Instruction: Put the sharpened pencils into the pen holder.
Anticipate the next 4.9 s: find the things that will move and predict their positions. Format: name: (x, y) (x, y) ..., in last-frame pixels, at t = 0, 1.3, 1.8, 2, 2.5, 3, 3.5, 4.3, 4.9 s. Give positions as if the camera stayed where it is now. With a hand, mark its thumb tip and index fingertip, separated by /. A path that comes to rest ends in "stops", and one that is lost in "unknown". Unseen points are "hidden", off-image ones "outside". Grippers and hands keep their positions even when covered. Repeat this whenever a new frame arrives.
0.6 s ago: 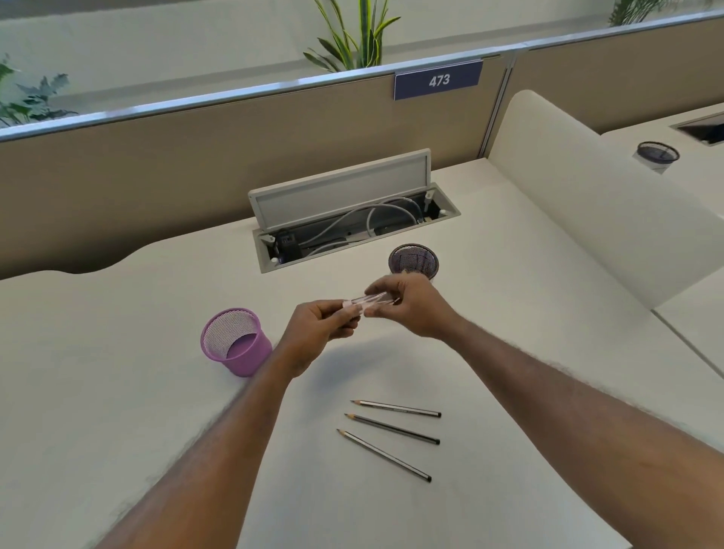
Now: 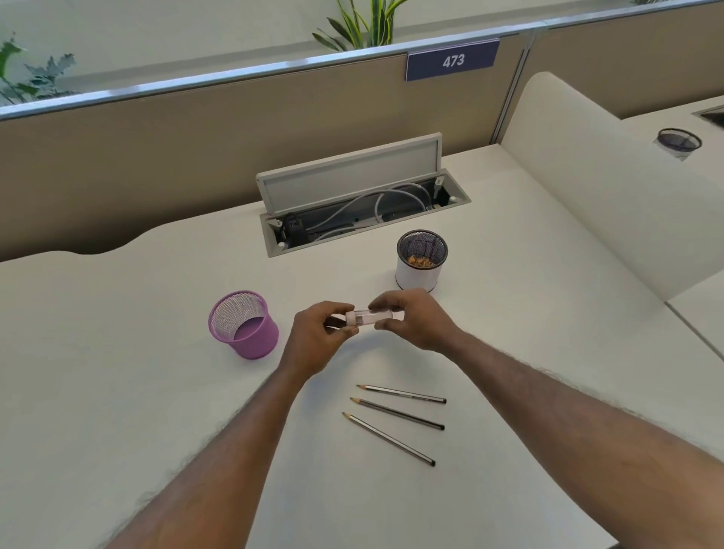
pair of black and silver pencils: (394, 427) (394, 427) (394, 427) (394, 427) (394, 427) (386, 433) (386, 444) (328, 419) (261, 307)
left hand: (354, 330)/(351, 309) (349, 336)/(341, 312) (347, 340)/(337, 314) (348, 342)/(336, 315) (338, 345)/(328, 328) (359, 417)/(350, 448) (363, 417)/(353, 429) (305, 391)/(313, 397) (254, 352)/(187, 328)
right hand: (376, 324)/(371, 308) (369, 327)/(368, 307) (369, 333)/(369, 308) (370, 335)/(370, 309) (380, 333)/(382, 314) (379, 403)/(379, 393) (376, 410)/(376, 409) (322, 406)/(323, 397) (260, 294)/(254, 283)

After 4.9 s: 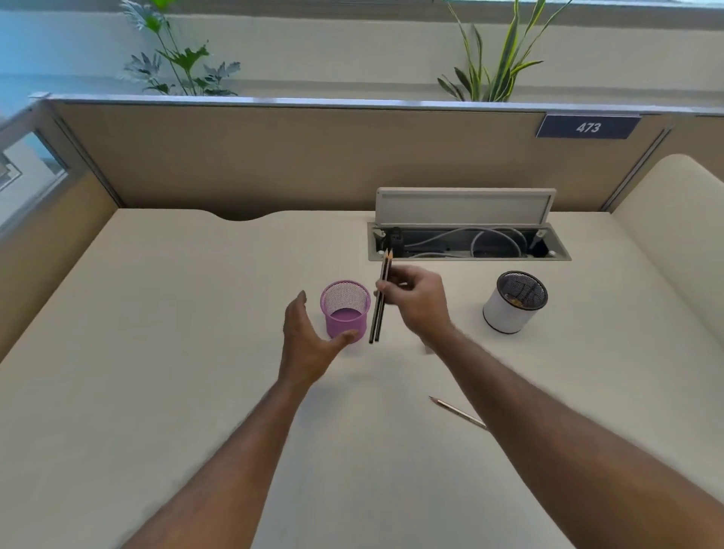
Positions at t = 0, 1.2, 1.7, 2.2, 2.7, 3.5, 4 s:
pair of black and silver pencils: (380, 297) (338, 294) stops
black and silver pencil: (464, 415) (464, 415) (464, 415) (447, 414) (435, 385) (353, 283) (344, 295)
left hand: (355, 334)/(304, 298) (365, 324)/(330, 288) (344, 344)/(307, 308) (349, 380)/(345, 366) (356, 361)/(323, 333) (365, 328)/(330, 301) (362, 327)/(328, 304)
right hand: (380, 285)/(379, 274) (352, 282)/(357, 273) (445, 402)/(450, 393) (448, 415)/(452, 411) (421, 367)/(417, 360) (347, 267)/(350, 261) (338, 288)/(343, 280)

